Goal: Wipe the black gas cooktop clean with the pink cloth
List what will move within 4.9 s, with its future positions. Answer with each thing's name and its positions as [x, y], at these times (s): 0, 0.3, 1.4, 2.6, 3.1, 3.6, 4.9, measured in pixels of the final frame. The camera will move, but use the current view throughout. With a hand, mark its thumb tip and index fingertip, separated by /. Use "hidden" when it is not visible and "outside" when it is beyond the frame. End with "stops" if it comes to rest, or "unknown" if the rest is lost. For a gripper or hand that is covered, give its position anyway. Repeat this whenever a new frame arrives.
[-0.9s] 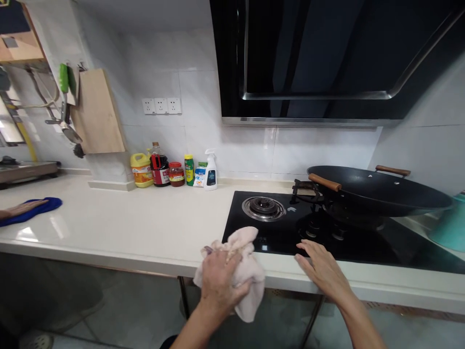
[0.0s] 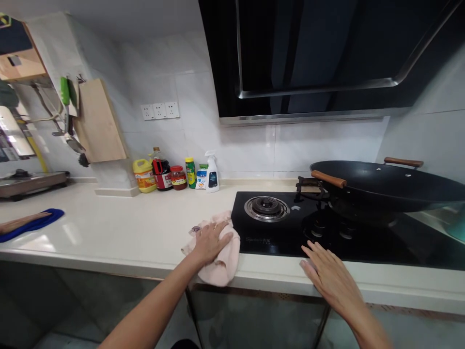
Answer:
pink cloth: [216, 248] [219, 224] [211, 267] [234, 199] [240, 232] [288, 250] [191, 249]
left hand: [230, 236]/[228, 224] [236, 215]/[228, 206] [228, 266]/[227, 241] [248, 196]/[240, 192] [255, 227]/[248, 219] [314, 251]/[303, 233] [207, 242]/[204, 228]

